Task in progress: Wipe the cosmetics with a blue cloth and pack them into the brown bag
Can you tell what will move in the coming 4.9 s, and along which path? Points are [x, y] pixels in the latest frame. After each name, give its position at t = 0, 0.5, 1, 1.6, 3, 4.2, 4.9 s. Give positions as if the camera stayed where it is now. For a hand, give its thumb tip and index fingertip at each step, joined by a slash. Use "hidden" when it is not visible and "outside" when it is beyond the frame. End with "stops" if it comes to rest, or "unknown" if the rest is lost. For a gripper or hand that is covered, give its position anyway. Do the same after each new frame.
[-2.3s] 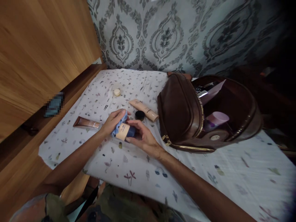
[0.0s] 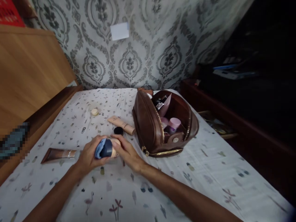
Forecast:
blue cloth: [99, 149] [99, 141] [115, 136] hidden hidden hidden [146, 106]
beige bottle with navy cap: [109, 149] [110, 149] [136, 150] [237, 97] [182, 106] [190, 82] [186, 83]
brown leather cosmetics bag: [163, 123] [163, 123] [163, 123] [170, 129] [170, 130] [167, 128] [167, 128]
left hand: [109, 154]/[107, 138] [102, 138]/[106, 138] [116, 133]/[120, 135] [160, 113]/[167, 117] [158, 121]/[168, 126] [159, 102]/[156, 101] [157, 104]/[160, 104]
right hand: [110, 143]/[107, 139] [100, 167]/[104, 135] [130, 173]/[139, 129] [215, 102]/[220, 89] [176, 111]/[176, 107] [178, 88]/[183, 75] [175, 88]/[180, 76]

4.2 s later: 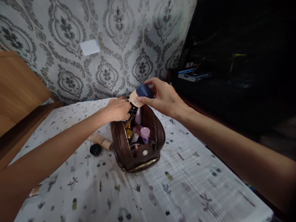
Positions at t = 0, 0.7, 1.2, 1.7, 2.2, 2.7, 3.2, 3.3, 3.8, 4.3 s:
blue cloth: hidden [117, 118] [107, 118] [98, 120] [104, 122] [98, 122] hidden hidden hidden [108, 106]
beige bottle with navy cap: [142, 95] [140, 95] [134, 97] [124, 102] [125, 100] [122, 102] [124, 109] [124, 109] [126, 112] [126, 112]
left hand: [128, 113]/[127, 112] [127, 115]/[132, 114] [125, 117]/[128, 118] [119, 116]/[123, 117] [123, 118]/[122, 117] [121, 119]/[120, 117] [120, 119]/[121, 117] [120, 119]/[121, 117] [123, 120]/[123, 116] [114, 99]/[115, 101]
right hand: [138, 99]/[142, 87] [137, 99]/[141, 87] [133, 101]/[134, 89] [121, 103]/[122, 99] [123, 104]/[125, 97] [116, 103]/[119, 104] [127, 117]/[124, 104] [125, 117]/[122, 105] [128, 104]/[125, 104] [146, 107]/[142, 107]

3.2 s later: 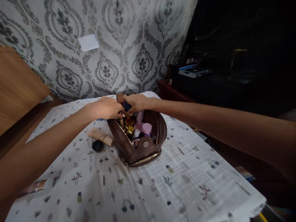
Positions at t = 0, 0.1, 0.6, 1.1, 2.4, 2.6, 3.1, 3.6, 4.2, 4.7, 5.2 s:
blue cloth: hidden hidden hidden [111, 103] [70, 142] [72, 158] [92, 152] [91, 172] [83, 172] [83, 165] [112, 132]
small jar with black lid: [98, 146] [98, 146] [98, 146] [98, 146] [98, 146] [98, 146] [98, 150] [99, 169] [93, 172] [96, 162] [130, 110]
left hand: [122, 116]/[122, 114] [122, 115]/[122, 113] [125, 116]/[125, 112] [116, 95]/[117, 98] [77, 132]/[77, 128] [84, 148]/[84, 145] [98, 152]/[99, 145] [97, 153]/[97, 155] [94, 151]/[94, 154] [92, 137]/[94, 140] [119, 112]/[121, 114]
right hand: [129, 113]/[125, 101] [127, 113]/[124, 102] [129, 101]/[127, 101] [149, 102]/[145, 103] [100, 163]/[96, 162] [102, 165]/[97, 162] [102, 162]/[102, 147] [97, 176]/[94, 164] [93, 178]/[88, 161] [89, 173]/[89, 151] [120, 119]/[129, 105]

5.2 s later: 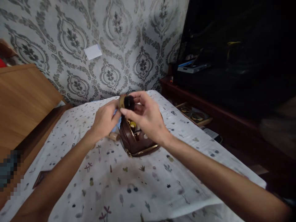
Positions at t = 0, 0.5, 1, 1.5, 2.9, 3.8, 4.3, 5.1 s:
blue cloth: [116, 125] [113, 126] [115, 127] [113, 125] [94, 157] [95, 164] stops
small jar with black lid: [126, 103] [132, 103] [131, 109] [130, 115] hidden hidden hidden hidden
small cream jar with gold lid: [91, 145] [91, 145] [91, 145] [91, 145] [101, 152] [101, 153] [103, 149] [103, 149]
left hand: [121, 108]/[122, 110] [121, 110]/[128, 113] [120, 110]/[126, 114] [116, 109]/[125, 109] [94, 145]/[98, 146] [95, 149]/[98, 150] [96, 148]/[101, 150] [97, 148]/[102, 145]
right hand: [120, 111]/[127, 100] [131, 108]/[130, 99] [133, 115]/[132, 112] [132, 104]/[128, 103] [95, 157]/[100, 151] [95, 161]/[100, 153] [96, 157]/[102, 147] [99, 156]/[101, 146]

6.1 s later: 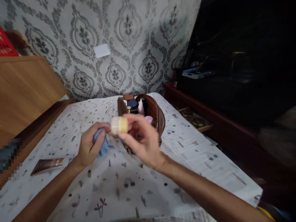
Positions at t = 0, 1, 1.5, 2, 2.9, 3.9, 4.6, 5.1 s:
blue cloth: [101, 144] hidden hidden hidden [121, 126] [116, 123] stops
small cream jar with gold lid: [119, 125] [142, 114] [139, 117] [136, 120] stops
brown leather cosmetics bag: [144, 115] [144, 129] [144, 128] [144, 127] [142, 127] [143, 126] stops
left hand: [105, 130]/[111, 129] [132, 127]/[134, 130] [129, 127]/[132, 131] [131, 127]/[135, 131] [122, 113]/[131, 115] [119, 112]/[122, 101] stops
right hand: [117, 133]/[121, 120] [145, 115]/[145, 113] [140, 118]/[139, 118] [138, 120]/[136, 120] [142, 122]/[140, 125] [149, 102]/[141, 98] [144, 101]/[142, 100] [145, 100]/[142, 100]

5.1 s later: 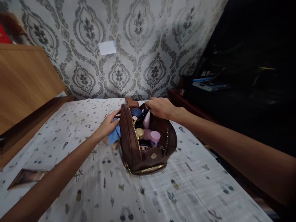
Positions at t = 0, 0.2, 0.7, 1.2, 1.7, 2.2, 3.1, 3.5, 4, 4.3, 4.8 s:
right hand: [151, 109]/[147, 107] [147, 108]/[147, 107] [141, 111]/[145, 106] [144, 108]/[145, 108] [147, 110]/[140, 110] [149, 109]/[144, 109] [156, 121]/[155, 112] [148, 118]/[154, 118] [143, 110]/[146, 109] [144, 112]/[141, 112] [146, 114]/[143, 113]

